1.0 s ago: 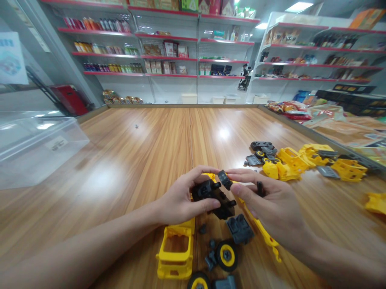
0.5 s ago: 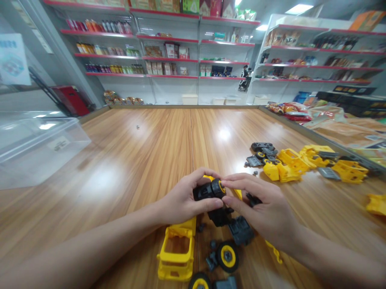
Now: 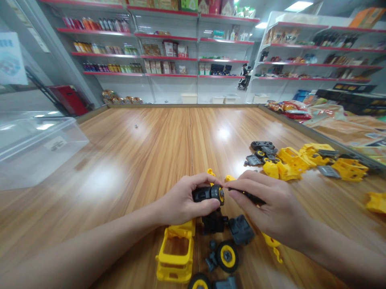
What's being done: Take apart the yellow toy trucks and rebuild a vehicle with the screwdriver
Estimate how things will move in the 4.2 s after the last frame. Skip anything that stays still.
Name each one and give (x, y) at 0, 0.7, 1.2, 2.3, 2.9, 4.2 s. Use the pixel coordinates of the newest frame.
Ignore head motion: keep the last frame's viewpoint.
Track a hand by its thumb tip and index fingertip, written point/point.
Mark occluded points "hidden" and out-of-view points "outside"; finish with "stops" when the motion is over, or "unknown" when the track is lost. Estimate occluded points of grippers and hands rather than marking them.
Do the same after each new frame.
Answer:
black screwdriver: (252, 197) (236, 198) (237, 198) (238, 199) (235, 200) (238, 202)
left hand: (221, 204)/(223, 191) (220, 203)/(224, 197) (222, 210)/(224, 195) (221, 211)/(224, 197) stops
right hand: (236, 193)/(228, 191) (233, 200)/(227, 200) (233, 201)/(228, 200) (235, 199)/(225, 196) (237, 202)/(228, 198) (233, 204)/(227, 199)

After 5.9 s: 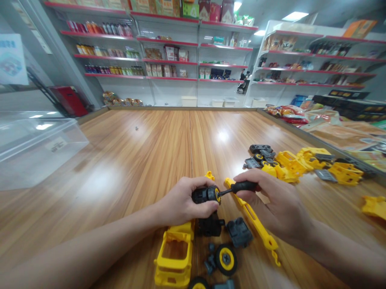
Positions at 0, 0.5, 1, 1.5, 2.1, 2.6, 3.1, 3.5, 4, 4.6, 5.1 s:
black screwdriver: (239, 187) (239, 192) (238, 189) (240, 193) (240, 192) (240, 192) (240, 188) (239, 186) (238, 190) (240, 194) (242, 196)
right hand: (241, 191)/(236, 181) (243, 195)/(233, 188) (240, 193)/(232, 185) (239, 199)/(235, 191) (241, 198)/(234, 185) (241, 199)/(236, 189) (245, 196)/(236, 179) (246, 195)/(237, 175) (246, 196)/(234, 181) (242, 201)/(235, 194) (239, 197)/(242, 203)

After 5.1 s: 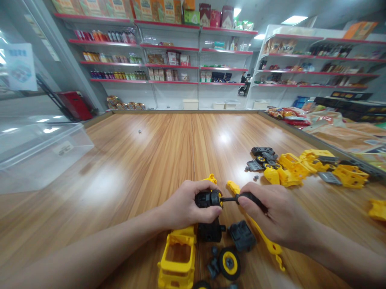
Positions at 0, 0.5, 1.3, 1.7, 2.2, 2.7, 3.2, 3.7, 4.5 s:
black toy truck chassis: (209, 221) (206, 201) (193, 168) (201, 164) (204, 196) (211, 215) (213, 224) (211, 222) (209, 226)
black screwdriver: (244, 198) (247, 189) (248, 240) (249, 273) (251, 239) (264, 217) (261, 220) (264, 217) (257, 226)
black wheel with yellow hub: (217, 199) (209, 177) hidden hidden (187, 203) (194, 225) (198, 240) (195, 236) (193, 240)
black wheel with yellow hub: (230, 263) (230, 263) (229, 261) (229, 259) (228, 226) (238, 205) (235, 206) (238, 203) (229, 208)
left hand: (220, 212)/(221, 200) (205, 173)/(212, 171) (187, 161)/(194, 158) (190, 167)/(199, 158) (205, 185)/(211, 178) (207, 201)/(216, 188) (209, 220)/(233, 196) (212, 212)/(233, 193) (211, 218)/(236, 198)
right hand: (241, 200)/(244, 206) (250, 195)/(239, 189) unknown

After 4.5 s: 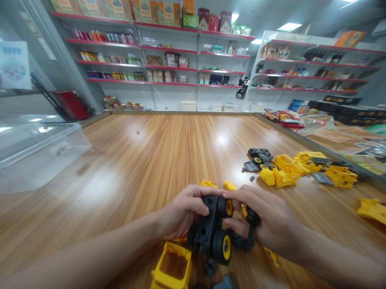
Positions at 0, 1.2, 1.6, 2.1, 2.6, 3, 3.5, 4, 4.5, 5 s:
black screwdriver: (252, 223) (267, 218) (262, 218) (255, 202) (235, 201) (250, 203) (245, 206) (246, 209) stops
small gray screw: hidden (237, 206) (229, 209) (225, 204) (225, 200) (228, 202) (229, 204) stops
left hand: (209, 217)/(232, 198) (219, 202)/(229, 200) (224, 204)/(233, 198) (223, 200)/(232, 197) (222, 197)/(230, 196) (224, 199)/(233, 196) (225, 202)/(233, 198) (227, 206)/(235, 198) stops
right hand: (230, 220)/(226, 199) (243, 213)/(239, 210) (235, 215)/(228, 213) (233, 208)/(238, 199) (236, 202)/(243, 214) (238, 205)/(235, 203) (240, 209)/(234, 207) (240, 211)/(236, 210) stops

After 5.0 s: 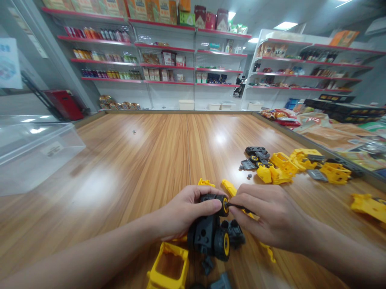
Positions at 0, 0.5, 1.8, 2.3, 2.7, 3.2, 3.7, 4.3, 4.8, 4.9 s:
black toy truck chassis: (205, 229) (205, 227) (203, 221) (200, 218) (198, 219) (196, 219) (209, 216) (209, 194) (215, 180) (212, 179)
black screwdriver: (243, 209) (244, 207) (239, 189) (242, 188) (243, 189) (243, 188) (253, 197) (250, 206) (247, 213) (247, 215)
black wheel with yellow hub: (191, 239) (191, 238) (191, 233) hidden hidden hidden hidden (215, 216) (229, 166) (222, 162)
black wheel with yellow hub: (223, 206) (223, 204) (220, 198) (218, 195) (219, 197) (219, 197) (215, 187) hidden hidden hidden
small gray screw: (227, 205) (226, 203) (223, 197) (221, 194) (222, 196) (221, 197) (216, 186) hidden hidden hidden
left hand: (224, 204)/(232, 195) (223, 203)/(231, 194) (219, 196)/(227, 193) (216, 191)/(228, 187) (217, 193)/(228, 192) (217, 193)/(226, 190) (208, 191)/(215, 183) (202, 176)/(210, 178) (208, 190)/(219, 186) (207, 196)/(218, 185)
right hand: (236, 210)/(233, 210) (236, 209)/(231, 207) (248, 196)/(232, 178) (240, 195)/(235, 187) (237, 191)/(238, 189) (236, 186)/(238, 192) (255, 204)/(251, 193) (254, 242)/(222, 237) (235, 207)/(226, 181) (235, 209)/(226, 184)

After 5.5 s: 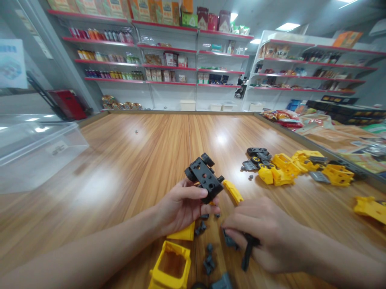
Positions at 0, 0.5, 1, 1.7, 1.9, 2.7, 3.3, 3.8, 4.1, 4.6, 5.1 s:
black toy truck chassis: (206, 178) (207, 179) (207, 180) (211, 185) (212, 186) (208, 186) (210, 182) stops
black screwdriver: (249, 247) hidden hidden (266, 189) (265, 188) (264, 182) (254, 189) (246, 203) (244, 207) (249, 204) (245, 207)
black wheel with yellow hub: (207, 161) (209, 160) (209, 161) (215, 165) (216, 167) (212, 165) (222, 168) (223, 171) stops
black wheel with yellow hub: (198, 287) (198, 287) (207, 281) (234, 184) (233, 185) (227, 190) (225, 193) (222, 196) stops
left hand: (207, 195)/(213, 182) (211, 195)/(216, 184) (211, 195)/(217, 185) (215, 202)/(221, 189) (215, 204)/(223, 190) (212, 206)/(219, 187) (210, 197)/(218, 190) (218, 196)/(218, 189) stops
right hand: (237, 231)/(231, 238) (221, 285)/outside outside/(211, 287) (240, 185)/(238, 182) (239, 185)/(236, 183) (248, 182)/(245, 184) (243, 196)/(234, 189) (239, 202)/(231, 197) (238, 207)/(228, 204) (238, 205)/(232, 206) (235, 206)/(233, 210)

